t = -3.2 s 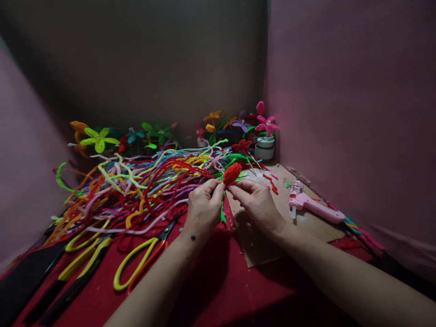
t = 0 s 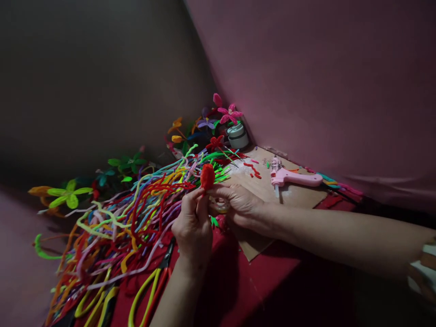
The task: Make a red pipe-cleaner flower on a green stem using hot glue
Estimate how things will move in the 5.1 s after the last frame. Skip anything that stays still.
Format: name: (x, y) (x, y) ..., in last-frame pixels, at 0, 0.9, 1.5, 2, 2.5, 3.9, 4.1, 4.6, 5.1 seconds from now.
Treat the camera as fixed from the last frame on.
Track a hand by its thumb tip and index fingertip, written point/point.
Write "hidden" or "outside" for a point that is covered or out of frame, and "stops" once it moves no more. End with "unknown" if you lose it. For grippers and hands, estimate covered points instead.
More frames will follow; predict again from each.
red pipe-cleaner flower bud on thin stem: (207, 180) (207, 180) (207, 180) (203, 180) (192, 179) (199, 181) (197, 181) (206, 184) (207, 180)
left hand: (208, 199)/(202, 192) (206, 198)/(206, 197) (207, 201)/(207, 195) (205, 196)/(203, 197) (202, 198)/(199, 200) (200, 193)/(201, 204) (200, 193)/(201, 201) (208, 199)/(208, 209) (208, 195)/(211, 209)

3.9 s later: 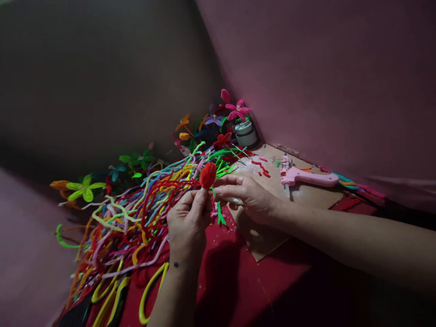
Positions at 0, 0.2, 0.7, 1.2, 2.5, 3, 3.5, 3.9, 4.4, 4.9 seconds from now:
red pipe-cleaner flower bud on thin stem: (207, 178) (206, 178) (214, 182) (216, 178) (214, 177) (213, 177) (215, 176) stops
left hand: (209, 191)/(209, 202) (208, 190)/(209, 199) (217, 196)/(217, 207) (216, 193)/(219, 207) (217, 194)/(219, 200) (215, 194)/(217, 204) (219, 197)/(222, 200) (215, 197)/(219, 203) (221, 197)/(218, 195) (218, 195)/(218, 200)

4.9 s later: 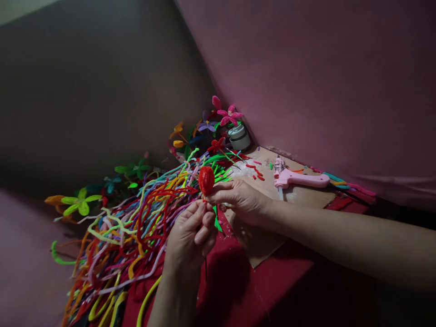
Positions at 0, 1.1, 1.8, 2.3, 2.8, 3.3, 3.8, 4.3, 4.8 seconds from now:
red pipe-cleaner flower bud on thin stem: (206, 183) (207, 183) (205, 183) (203, 183) (205, 183) (208, 182) (208, 186) (216, 176) (215, 177)
small roll of thin gold wire: (226, 205) (223, 205) hidden hidden hidden (226, 206) (225, 208) (228, 195) (228, 196)
left hand: (209, 204)/(210, 209) (211, 207)/(213, 213) (208, 203)/(210, 211) (208, 203)/(212, 209) (214, 203)/(215, 207) (210, 202)/(217, 208) (207, 205)/(206, 207) (195, 205)/(189, 195) (196, 200)/(200, 207)
right hand: (208, 201)/(209, 202) (210, 203)/(205, 199) (207, 198)/(203, 197) (207, 195)/(204, 200) (209, 197)/(209, 201) (210, 199)/(211, 201) (211, 202)/(209, 201) (215, 186)/(221, 186) (216, 187)/(217, 186)

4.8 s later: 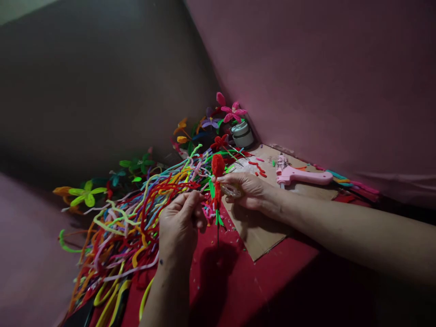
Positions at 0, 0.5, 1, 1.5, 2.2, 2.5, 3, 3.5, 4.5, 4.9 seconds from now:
red pipe-cleaner flower bud on thin stem: (218, 172) (217, 172) (213, 176) (217, 172) (216, 176) (216, 176) (215, 176) (215, 180) (210, 179) (214, 176)
small roll of thin gold wire: (230, 191) (231, 192) (230, 200) hidden hidden hidden hidden hidden (229, 200) (228, 201)
left hand: (199, 192)/(202, 199) (207, 198)/(205, 193) (222, 198)/(218, 191) (213, 195)/(213, 191) (207, 193)/(202, 189) (202, 198)/(200, 192) (198, 191)/(197, 193) (211, 200)/(211, 200) (214, 200)/(215, 203) (218, 198)/(218, 200)
right hand: (219, 181)/(220, 181) (217, 182)/(221, 183) (214, 190)/(216, 191) (213, 185)/(219, 188) (215, 187)/(222, 189) (213, 187)/(221, 190) (214, 188)/(221, 190) (210, 195)/(211, 196) (215, 196)/(216, 196) (219, 191)/(222, 189)

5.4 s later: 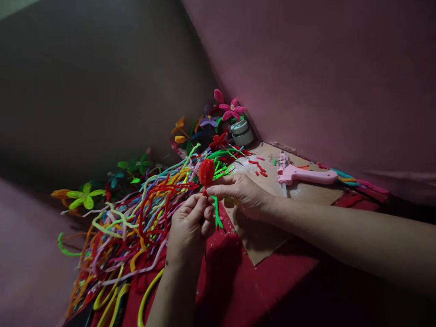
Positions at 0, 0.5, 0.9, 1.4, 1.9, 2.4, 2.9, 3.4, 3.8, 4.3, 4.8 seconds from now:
red pipe-cleaner flower bud on thin stem: (206, 175) (208, 176) (210, 178) (207, 178) (206, 175) (208, 175) (212, 174) (214, 175) (216, 175) (214, 173) (219, 169)
small roll of thin gold wire: (224, 204) (223, 205) (224, 205) (225, 205) (225, 203) (226, 202) (228, 199) (229, 197) (231, 196) (231, 196) (232, 191)
left hand: (210, 196)/(211, 201) (207, 197)/(213, 203) (213, 200)/(215, 205) (208, 201)/(213, 208) (211, 198)/(213, 211) (209, 199)/(215, 204) (215, 199)/(217, 204) (209, 196)/(216, 203) (213, 199)/(219, 201) (221, 206)/(223, 196) (213, 199)/(221, 196)
right hand: (208, 190)/(206, 192) (208, 194)/(206, 196) (207, 195)/(208, 195) (206, 199)/(201, 199) (205, 197)/(204, 201) (210, 195)/(207, 196) (211, 192)/(212, 192) (213, 190)/(219, 191) (214, 191)/(220, 192) (215, 190)/(218, 191) (216, 183)/(221, 185)

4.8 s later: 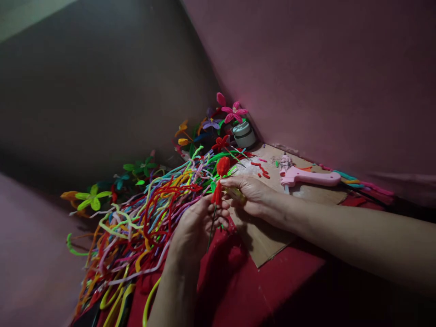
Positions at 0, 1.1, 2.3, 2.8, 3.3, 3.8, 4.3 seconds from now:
left hand: (216, 201)/(224, 198) (222, 211)/(225, 204) (225, 202)/(233, 203) (227, 210)/(229, 209) (223, 207)/(222, 196) (224, 205)/(217, 195) (219, 206)/(213, 203)
right hand: (219, 185)/(223, 187) (218, 189)/(220, 194) (219, 184)/(224, 185) (220, 185)/(224, 184) (214, 193)/(216, 194) (214, 192)/(216, 193) (212, 196)/(216, 197)

